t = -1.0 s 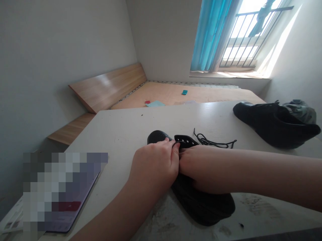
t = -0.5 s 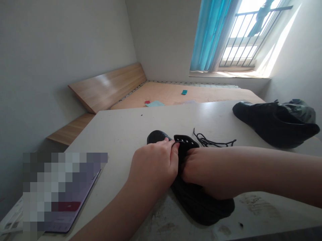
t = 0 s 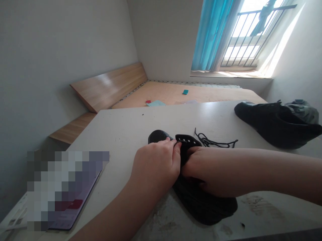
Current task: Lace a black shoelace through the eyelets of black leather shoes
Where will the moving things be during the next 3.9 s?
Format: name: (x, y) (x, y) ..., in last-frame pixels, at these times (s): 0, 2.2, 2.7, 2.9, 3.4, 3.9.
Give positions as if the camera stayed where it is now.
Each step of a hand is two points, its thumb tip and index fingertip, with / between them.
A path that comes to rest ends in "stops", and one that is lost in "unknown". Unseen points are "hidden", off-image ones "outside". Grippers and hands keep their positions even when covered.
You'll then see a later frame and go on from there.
black leather shoe: (191, 186) (190, 185) (191, 185) (190, 186) (194, 177) (195, 180)
black shoelace: (214, 143) (214, 143) (214, 143) (214, 143) (214, 143) (196, 138)
left hand: (175, 144)/(174, 146) (176, 144)/(175, 145) (176, 144)/(175, 144) (176, 144)/(176, 145) (187, 155)/(184, 143) (180, 176)/(202, 171)

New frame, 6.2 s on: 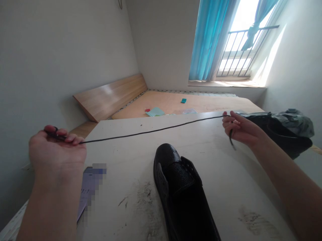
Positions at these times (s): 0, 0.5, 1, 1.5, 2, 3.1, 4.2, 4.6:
black shoelace: (153, 131) (170, 141) (176, 137) (179, 138) (179, 138) (178, 139) (153, 149) (160, 145)
left hand: (58, 130)/(60, 131) (138, 130)/(139, 134) (177, 158)/(181, 160) (176, 155)/(171, 164) (168, 152)/(172, 147) (177, 161)/(171, 167) (157, 172)/(150, 182) (158, 170)/(151, 179)
right hand: (228, 113)/(227, 116) (211, 126)/(202, 119) (187, 139)/(187, 146) (187, 160)/(191, 164) (186, 164)/(193, 167) (181, 156)/(178, 162) (167, 151)/(167, 155) (170, 169)/(164, 173)

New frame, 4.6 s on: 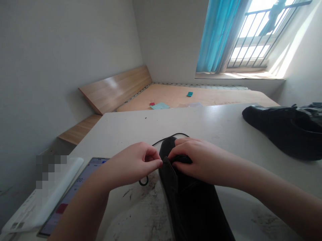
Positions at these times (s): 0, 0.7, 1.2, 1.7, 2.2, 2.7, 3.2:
black shoelace: (166, 138) (169, 137) (177, 143) (180, 155) (183, 128) hidden hidden
left hand: (163, 164)/(155, 173) (165, 165)/(157, 173) (155, 168)/(152, 176) (156, 141)/(162, 127) (139, 130)/(157, 123) (179, 161)/(192, 148) (191, 169)/(195, 159)
right hand: (176, 164)/(170, 167) (173, 164)/(172, 168) (186, 128)/(195, 136) (193, 140)/(213, 147) (209, 106)/(226, 124) unknown

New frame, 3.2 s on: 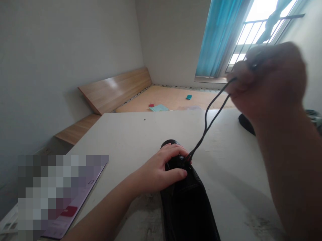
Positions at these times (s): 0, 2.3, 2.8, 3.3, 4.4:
black shoelace: hidden (211, 175) hidden hidden (175, 124)
left hand: (187, 172)/(192, 162) (178, 164)/(179, 144) (180, 166)/(186, 155) (185, 173)/(187, 158) (167, 134)/(167, 152)

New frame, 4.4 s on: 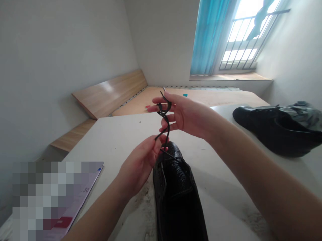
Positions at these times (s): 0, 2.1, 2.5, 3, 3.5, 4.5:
black shoelace: (165, 125) (169, 161) (169, 160) (172, 160) (168, 160) (172, 158)
left hand: (157, 136)/(158, 155) (154, 170)/(144, 187) (157, 170)/(149, 186) (167, 167)/(150, 188) (153, 171)/(149, 186) (159, 165)/(160, 171)
right hand: (161, 93)/(155, 102) (194, 173)/(205, 179) (189, 172)/(199, 179) (186, 166)/(180, 167) (194, 169)/(182, 171) (189, 160)/(187, 167)

